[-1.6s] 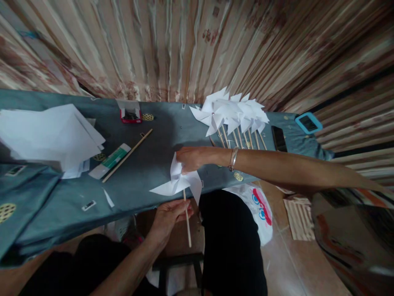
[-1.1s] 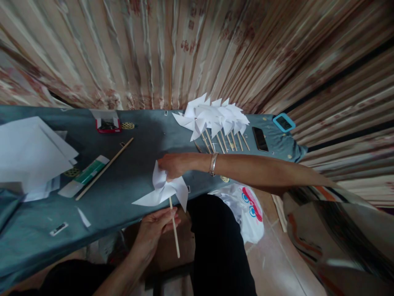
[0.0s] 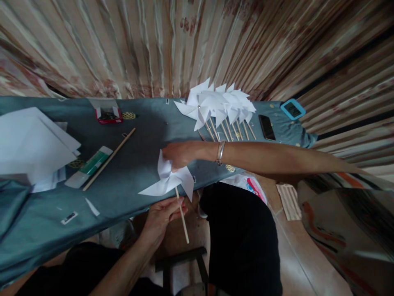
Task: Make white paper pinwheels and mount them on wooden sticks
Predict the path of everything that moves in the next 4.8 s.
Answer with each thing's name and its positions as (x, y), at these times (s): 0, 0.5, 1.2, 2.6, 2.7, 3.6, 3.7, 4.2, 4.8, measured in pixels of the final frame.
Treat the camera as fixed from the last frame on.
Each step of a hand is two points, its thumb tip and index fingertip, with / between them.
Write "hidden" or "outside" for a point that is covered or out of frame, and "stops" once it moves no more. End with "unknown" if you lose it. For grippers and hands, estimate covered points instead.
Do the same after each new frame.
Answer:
white paper pinwheel on wooden stick: (172, 173) (172, 172) (172, 172) (174, 169) (174, 169) (173, 148) (174, 145) (150, 128) (149, 114)
left hand: (186, 200)/(184, 200) (186, 200)/(185, 200) (186, 200)/(185, 200) (186, 202)/(184, 198) (187, 202)/(184, 198) (185, 182)/(181, 179) (186, 178)/(182, 175) (173, 162)/(170, 159) (173, 165)/(165, 156)
right hand: (174, 169)/(168, 165) (174, 169)/(166, 164) (174, 169)/(167, 165) (167, 156)/(169, 154) (167, 150)/(170, 148) (207, 143)/(204, 143) (204, 145)/(201, 145) (177, 187)/(174, 185) (163, 192)/(166, 187)

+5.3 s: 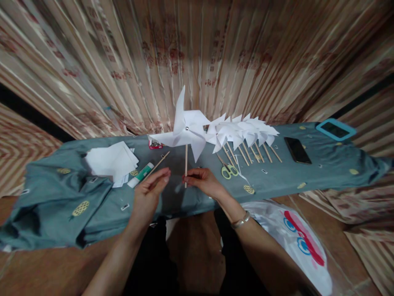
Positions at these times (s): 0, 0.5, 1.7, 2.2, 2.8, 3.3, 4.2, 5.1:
white paper pinwheel on wooden stick: (187, 129) (186, 132) (199, 146) (193, 141) stops
left hand: (175, 174)/(171, 168) (189, 167)/(187, 163) (196, 179)/(192, 175) (194, 174)/(190, 172) stops
right hand: (181, 181)/(183, 180) (183, 181)/(186, 182) (222, 147)/(223, 147) (208, 155)/(211, 158) (193, 163)/(195, 169) (227, 144)/(225, 148) (210, 155)/(209, 161) (205, 162)/(204, 171)

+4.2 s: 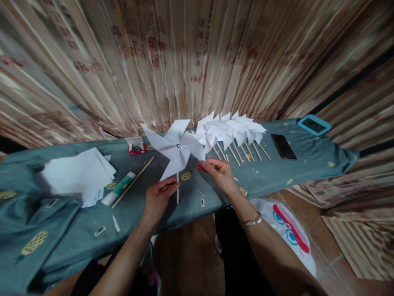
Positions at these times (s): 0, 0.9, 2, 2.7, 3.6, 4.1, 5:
right hand: (200, 162)/(199, 168) (194, 171)/(194, 179) (205, 155)/(205, 158) (192, 165)/(194, 171) (189, 168)/(189, 177) (208, 152)/(208, 150) (192, 165)/(196, 171)

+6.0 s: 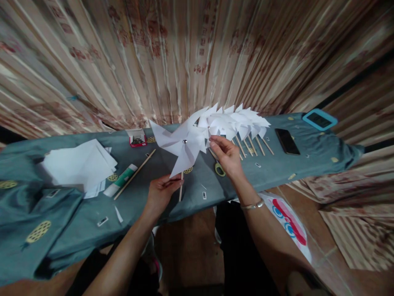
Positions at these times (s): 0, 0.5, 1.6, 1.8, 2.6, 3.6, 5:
white paper pinwheel on wooden stick: (185, 142) (182, 141) (178, 139) (178, 140) (179, 140) (182, 141) (178, 138)
right hand: (210, 143)/(210, 139) (205, 147)/(207, 143) (193, 158)/(194, 162) (192, 159)/(194, 164) (177, 170)/(177, 175) (209, 144)/(208, 146) (179, 168)/(181, 174)

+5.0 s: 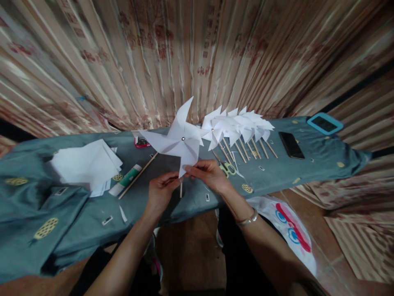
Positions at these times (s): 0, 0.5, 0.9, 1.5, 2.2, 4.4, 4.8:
white paper pinwheel on wooden stick: (183, 139) (184, 138) (179, 134) (186, 132) (208, 125) (209, 131) (209, 131)
left hand: (186, 178)/(182, 174) (191, 178)/(186, 174) (189, 175)/(186, 171) (194, 174)/(191, 168) (190, 176)/(188, 170) (181, 198)/(185, 199) (183, 207)/(190, 208)
right hand: (184, 169)/(185, 175) (180, 170)/(180, 175) (185, 169)/(187, 171) (190, 163)/(189, 166) (217, 146)/(218, 147) (78, 200)/(89, 202) (106, 180)/(111, 181)

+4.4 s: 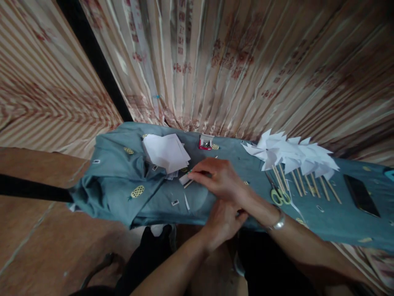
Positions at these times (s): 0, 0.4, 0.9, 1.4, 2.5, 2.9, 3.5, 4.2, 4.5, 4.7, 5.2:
white paper sheet: (167, 151) (165, 152) (166, 152) (169, 150) (238, 194) (230, 191) (226, 190) (225, 190) (225, 190) (225, 190) (229, 191)
left hand: (246, 205)/(248, 208) (247, 215)/(252, 219) (246, 214)/(249, 219) (245, 210)/(249, 213) (237, 214)/(238, 211) (238, 221)/(250, 210) (231, 227)/(239, 208) (229, 227)/(238, 208) stops
right hand: (189, 178)/(189, 182) (182, 167)/(183, 168) (183, 165)/(185, 167) (191, 149)/(191, 151) (260, 208)/(255, 206) (237, 183)/(234, 184) (232, 180)/(230, 180) (231, 180)/(230, 179) (231, 180)/(230, 178) (232, 186)/(229, 178) (247, 194)/(248, 180)

